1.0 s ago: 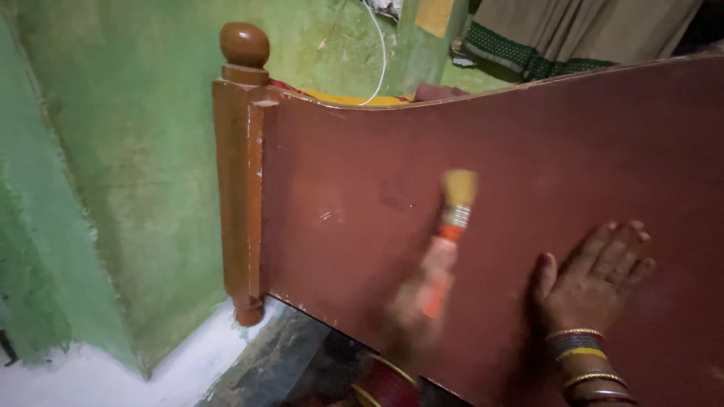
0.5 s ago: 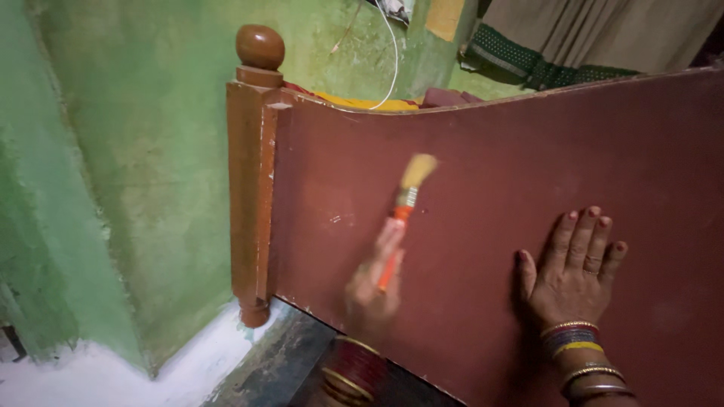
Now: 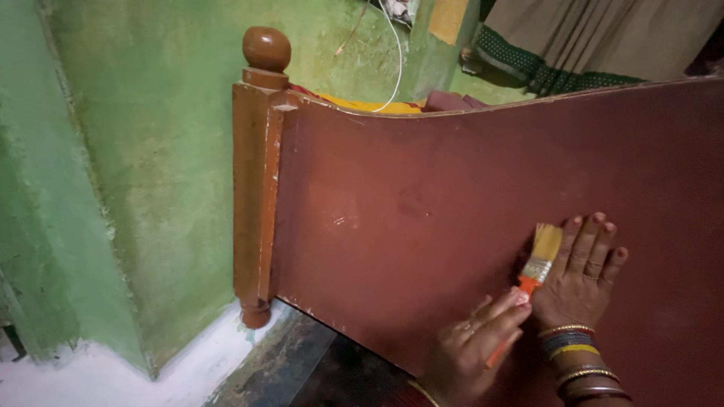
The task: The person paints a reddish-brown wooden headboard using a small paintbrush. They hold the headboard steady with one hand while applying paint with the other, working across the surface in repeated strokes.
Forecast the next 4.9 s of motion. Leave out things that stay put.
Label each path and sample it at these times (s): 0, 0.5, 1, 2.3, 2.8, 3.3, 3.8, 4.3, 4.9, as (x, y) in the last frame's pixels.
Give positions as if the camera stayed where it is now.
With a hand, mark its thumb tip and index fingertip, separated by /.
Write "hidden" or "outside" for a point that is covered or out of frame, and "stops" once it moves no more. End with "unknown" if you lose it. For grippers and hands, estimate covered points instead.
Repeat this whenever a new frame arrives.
small orange-handled paintbrush: (529, 282) (345, 197) (507, 251) (346, 191) (484, 236) (350, 184) (531, 239) (434, 201) (450, 230)
left hand: (506, 325)/(515, 296) (348, 237)/(341, 211) (462, 287)/(468, 259) (344, 230)/(336, 205) (470, 285)/(474, 257) (356, 223)/(345, 194) (514, 285)/(524, 257) (437, 245)/(432, 214) (445, 273)/(444, 244)
right hand: (544, 258)/(584, 217) (525, 255)/(578, 215) (517, 247)/(558, 205) (512, 235)/(565, 191) (499, 230)/(536, 184) (541, 224)/(596, 173) (541, 234)/(589, 184) (547, 236)/(600, 189) (553, 257)/(603, 214)

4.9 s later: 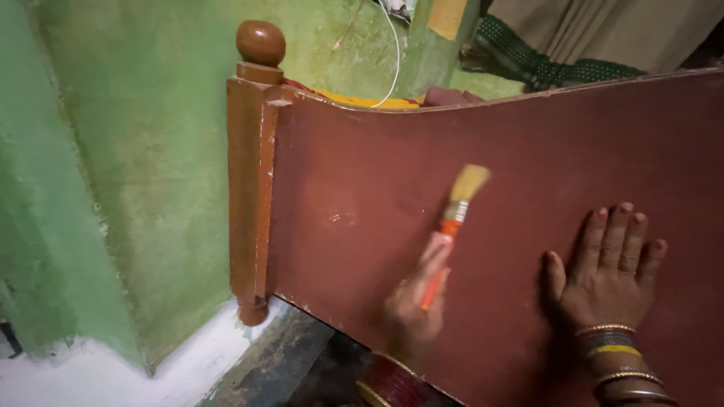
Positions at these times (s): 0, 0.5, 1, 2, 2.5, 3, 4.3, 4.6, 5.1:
small orange-handled paintbrush: (450, 226) (550, 279) (423, 237) (430, 249) (520, 288) (408, 262) (501, 311) (395, 258) (509, 321)
left hand: (445, 270)/(443, 241) (536, 333)/(541, 300) (405, 266)/(393, 240) (427, 280)/(419, 254) (507, 334)/(513, 307) (393, 285)/(385, 261) (485, 357)/(490, 329) (393, 296)/(391, 283) (493, 365)/(498, 338)
right hand: (554, 254)/(606, 210) (562, 254)/(608, 211) (554, 261)/(610, 215) (550, 257)/(607, 220) (552, 266)/(606, 228) (545, 265)/(601, 229) (549, 263)/(605, 226) stops

